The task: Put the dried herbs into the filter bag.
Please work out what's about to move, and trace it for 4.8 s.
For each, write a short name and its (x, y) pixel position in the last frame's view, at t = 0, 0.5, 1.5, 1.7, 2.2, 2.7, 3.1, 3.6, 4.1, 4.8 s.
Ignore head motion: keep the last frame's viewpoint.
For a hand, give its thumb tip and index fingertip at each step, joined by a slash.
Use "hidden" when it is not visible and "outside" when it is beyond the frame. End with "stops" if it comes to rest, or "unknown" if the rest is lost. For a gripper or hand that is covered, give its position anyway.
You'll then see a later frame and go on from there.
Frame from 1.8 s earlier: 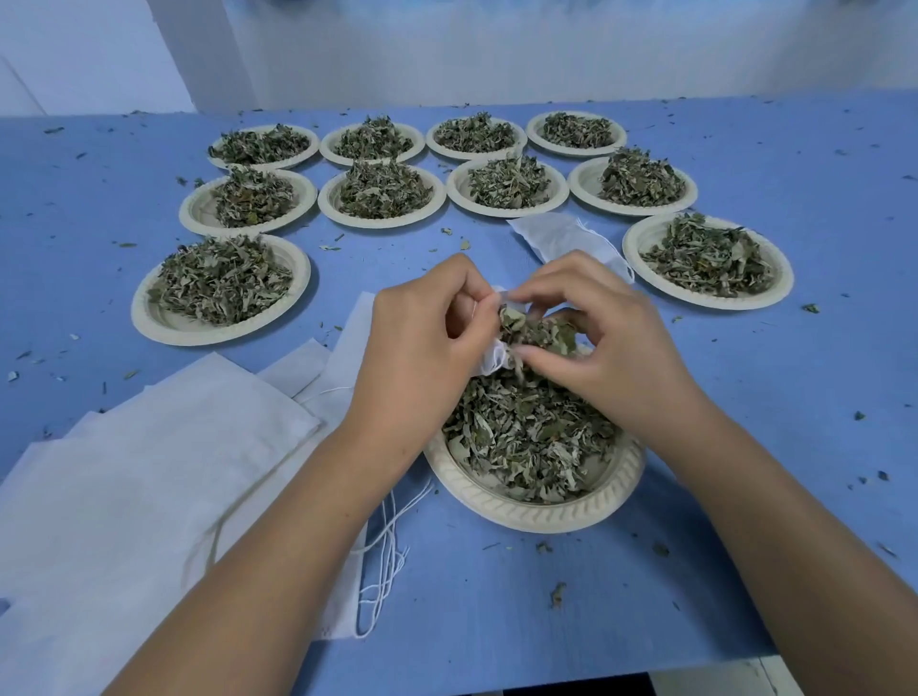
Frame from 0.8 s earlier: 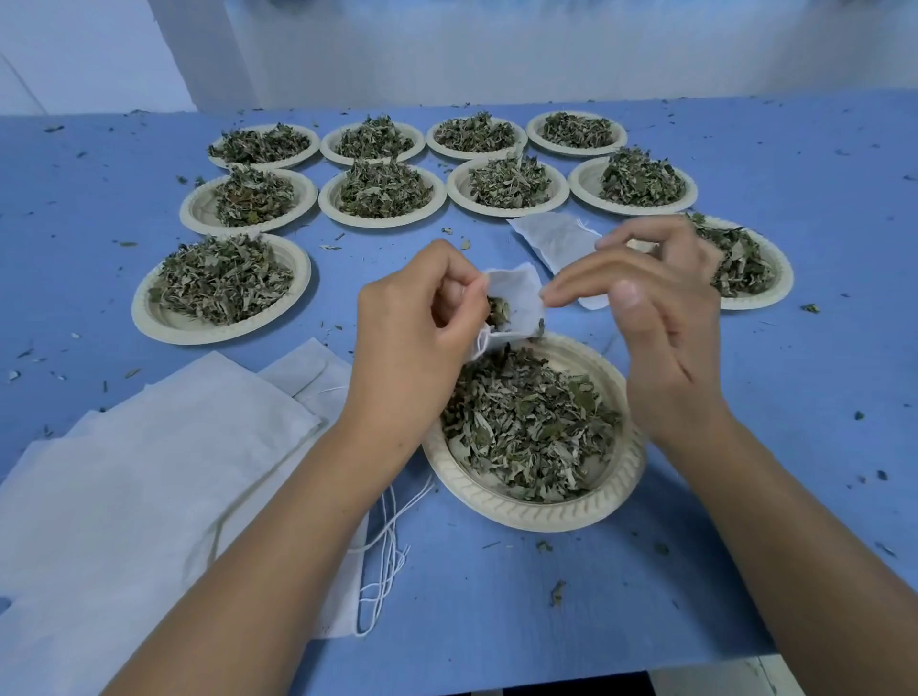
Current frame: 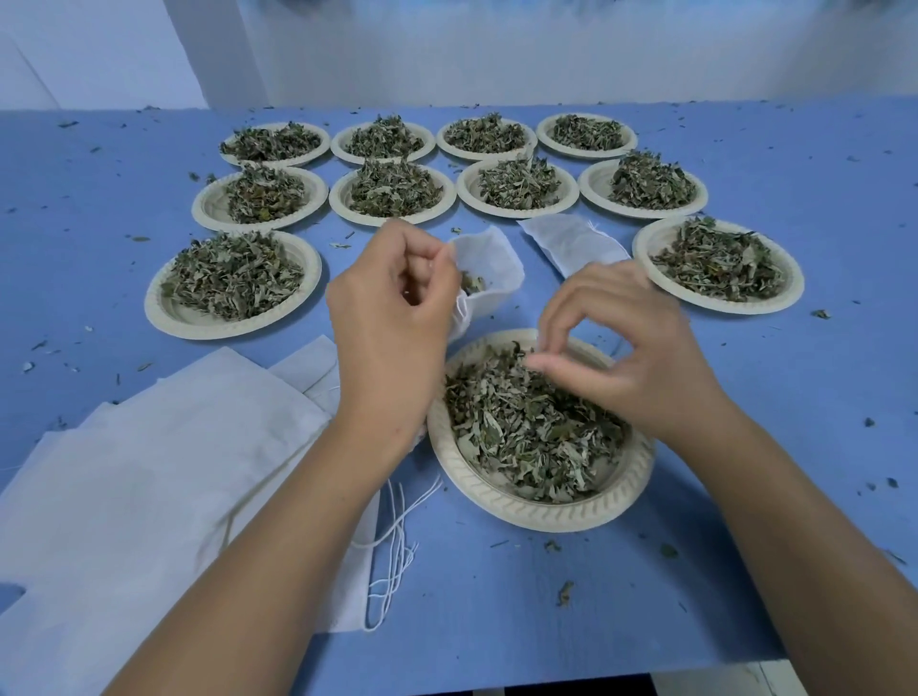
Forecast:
white drawstring filter bag: (483, 273) (483, 268) (505, 330) (514, 326) (517, 329) (509, 315) (499, 297) (504, 302) (497, 296) (511, 344)
dried green herbs: (534, 423) (527, 404) (529, 317) (541, 426) (541, 426) (541, 426) (541, 426) (536, 415) (547, 364) (541, 330)
left hand: (442, 249)/(447, 271) (436, 244)/(443, 264) (498, 283)/(496, 303) (518, 287)/(512, 308) (517, 285)/(512, 304) (500, 278)/(503, 295) (470, 262)/(472, 284) (475, 267)/(477, 287) (462, 261)/(466, 283) (518, 288)/(515, 309)
right hand: (510, 356)/(542, 346) (496, 416)/(486, 405) (525, 325)/(526, 309) (526, 329)/(514, 371) (549, 308)/(515, 349) (570, 286)/(510, 317) (562, 338)/(588, 384) (503, 442)/(486, 411) (530, 382)/(521, 359) (532, 337)/(537, 308)

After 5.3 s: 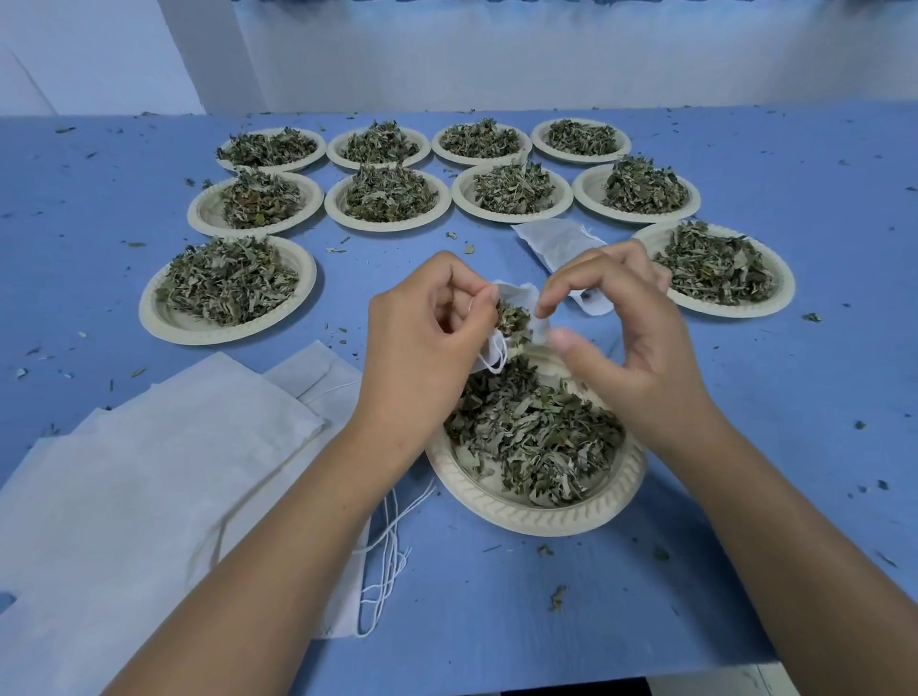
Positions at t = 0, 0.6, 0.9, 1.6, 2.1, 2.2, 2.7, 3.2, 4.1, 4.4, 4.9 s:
white drawstring filter bag: (511, 319) (510, 351) (512, 345) (515, 331) (518, 320) (516, 321) (514, 322) (524, 325) (481, 289) (502, 316) (504, 354)
dried green herbs: (534, 433) (534, 433) (534, 433) (534, 433) (534, 433) (534, 433) (534, 433) (534, 433) (522, 423) (540, 384) (544, 329)
left hand: (493, 288)/(492, 305) (513, 296)/(511, 315) (514, 293)/(511, 311) (509, 289)/(507, 307) (503, 286)/(500, 306) (508, 287)/(505, 308) (502, 285)/(498, 305) (507, 286)/(505, 306) (460, 265)/(457, 285) (482, 292)/(478, 305) (506, 297)/(503, 319)
right hand: (536, 328)/(538, 312) (507, 338)/(514, 307) (512, 332)/(524, 334) (551, 312)/(499, 342) (499, 353)/(510, 335) (510, 339)/(507, 335) (508, 344)/(508, 348) (586, 280)/(532, 295) (494, 462)/(477, 422) (522, 397)/(507, 388) (539, 325)/(528, 311)

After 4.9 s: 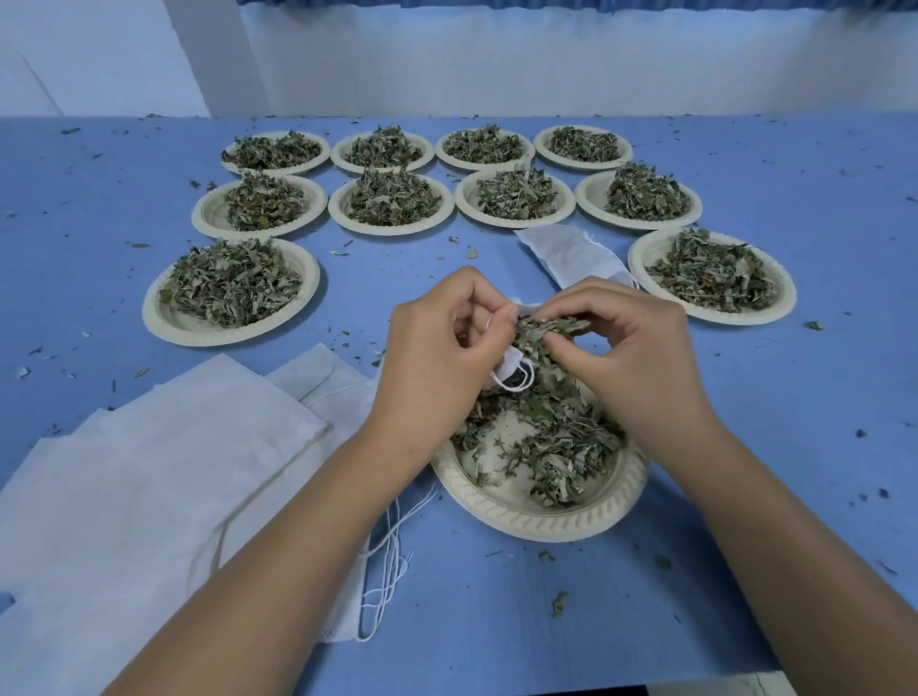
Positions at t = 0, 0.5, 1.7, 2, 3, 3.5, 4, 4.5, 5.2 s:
white drawstring filter bag: (508, 359) (512, 360) (514, 322) (514, 357) (495, 311) (467, 286) (475, 284) (502, 352) (508, 361)
dried green herbs: (548, 334) (542, 438) (542, 438) (542, 438) (520, 410) (545, 383) (561, 388) (548, 331) (539, 352)
left hand: (510, 302)/(507, 324) (515, 303)/(511, 324) (502, 285)/(502, 305) (526, 305)/(527, 319) (467, 269)/(474, 286) (426, 246)/(435, 267) (446, 251)/(450, 272) (504, 305)/(508, 317) (517, 310)/(512, 327)
right hand: (542, 330)/(531, 317) (523, 336)/(512, 330) (599, 295)/(537, 310) (535, 330)/(500, 355) (502, 438)/(478, 376) (518, 410)/(502, 377) (538, 413)/(513, 394) (518, 348)/(516, 311) (526, 365)/(515, 340)

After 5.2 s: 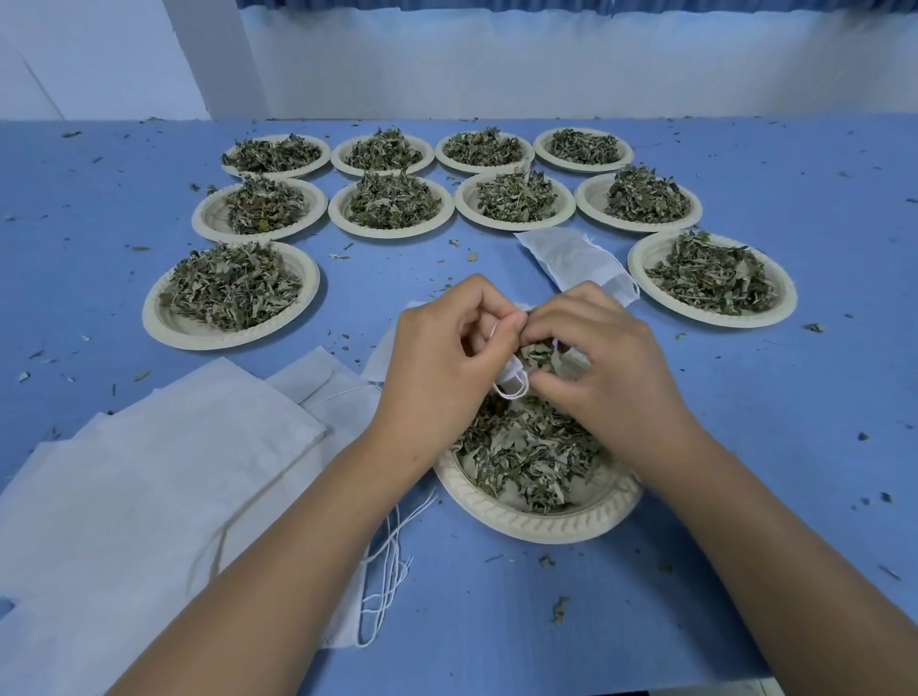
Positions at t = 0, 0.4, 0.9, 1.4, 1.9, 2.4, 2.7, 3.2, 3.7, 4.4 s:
white drawstring filter bag: (508, 364) (513, 355) (526, 331) (516, 329) (517, 330) (512, 325) (508, 350) (506, 352) (511, 356) (523, 340)
dried green herbs: (539, 356) (534, 335) (515, 449) (515, 449) (531, 412) (559, 358) (559, 317) (538, 345) (535, 352) (504, 452)
left hand: (517, 313)/(512, 330) (517, 311)/(514, 328) (518, 309)/(516, 325) (492, 290)/(491, 309) (495, 292)/(492, 311) (491, 291)/(489, 312) (508, 299)/(506, 319) (511, 301)/(507, 321) (522, 308)/(518, 326) (524, 307)/(525, 321)
right hand: (527, 368)/(515, 344) (525, 342)/(544, 341) (512, 354)/(504, 399) (529, 406)/(554, 455) (523, 435)/(492, 407) (561, 370)/(553, 332) (563, 318)/(574, 290) (523, 354)/(514, 328) (532, 336)/(535, 332) (509, 357)/(493, 383)

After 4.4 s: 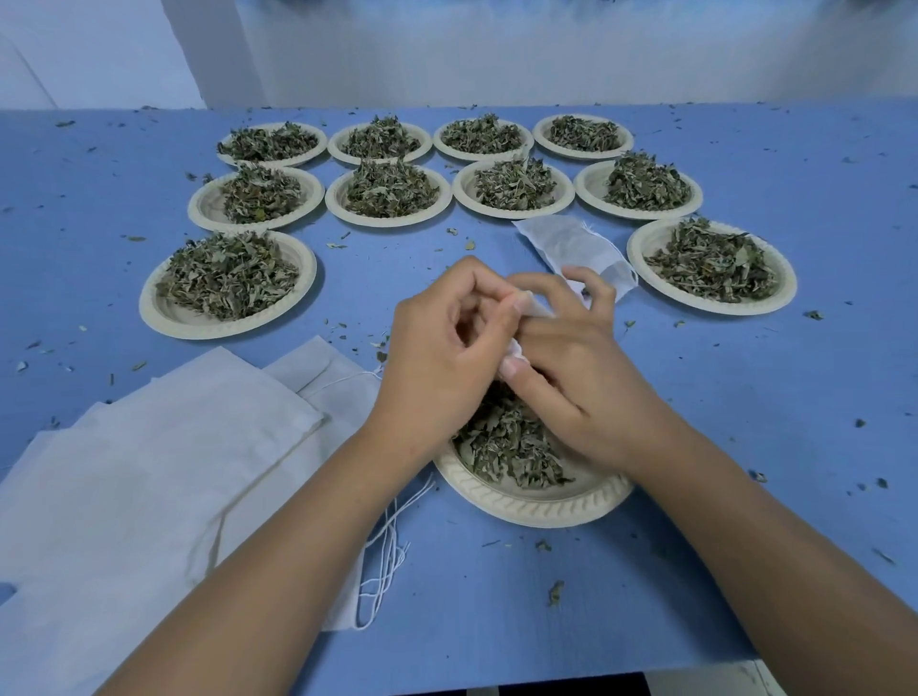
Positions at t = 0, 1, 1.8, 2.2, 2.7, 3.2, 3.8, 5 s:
white drawstring filter bag: (519, 327) (494, 305) (496, 303) (500, 338) (514, 338) (516, 337) (505, 312) (477, 283)
dried green herbs: (511, 442) (511, 442) (555, 357) (536, 310) (528, 318) (484, 426) stops
left hand: (520, 294)/(520, 308) (468, 255)/(475, 275) (465, 255)/(470, 278) (499, 276)/(504, 296) (516, 284)/(512, 306) (521, 289)/(520, 308) (478, 263)/(479, 284) (432, 236)/(439, 261)
right hand: (505, 344)/(489, 371) (502, 457)/(488, 412) (540, 375)/(546, 343) (527, 323)/(545, 300) (521, 324)/(528, 340) (523, 325)/(498, 369) (531, 309)/(538, 328) (471, 466)/(451, 393)

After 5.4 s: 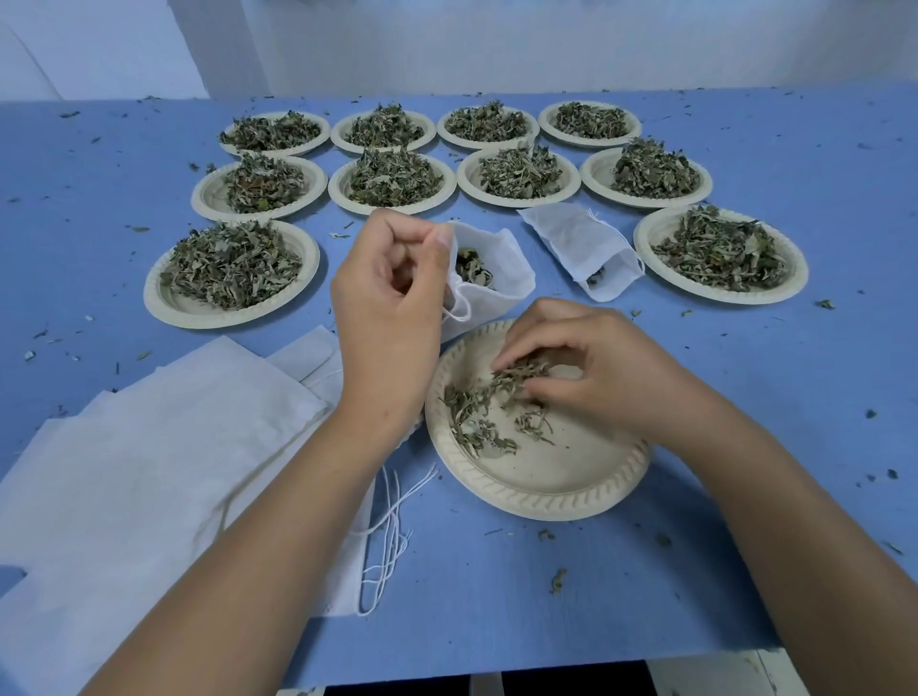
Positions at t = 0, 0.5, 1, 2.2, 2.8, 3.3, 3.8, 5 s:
white drawstring filter bag: (483, 273) (507, 294) (515, 317) (512, 290) (509, 292) (507, 321) (512, 315) (509, 294)
dried green herbs: (522, 379) (558, 310) (528, 312) (477, 425) (501, 413) (540, 301) (525, 306) (497, 292)
left hand: (438, 222)/(445, 247) (481, 250)/(482, 272) (516, 273)/(514, 292) (479, 251)/(479, 273) (477, 252)/(477, 273) (506, 264)/(502, 284) (507, 269)/(507, 286) (473, 249)/(477, 270)
right hand: (512, 392)/(488, 368) (549, 327)/(552, 284) (540, 316)/(544, 308) (492, 416)/(479, 380) (495, 427)/(487, 414) (533, 313)/(537, 282) (529, 323)/(539, 302) (506, 375)/(503, 398)

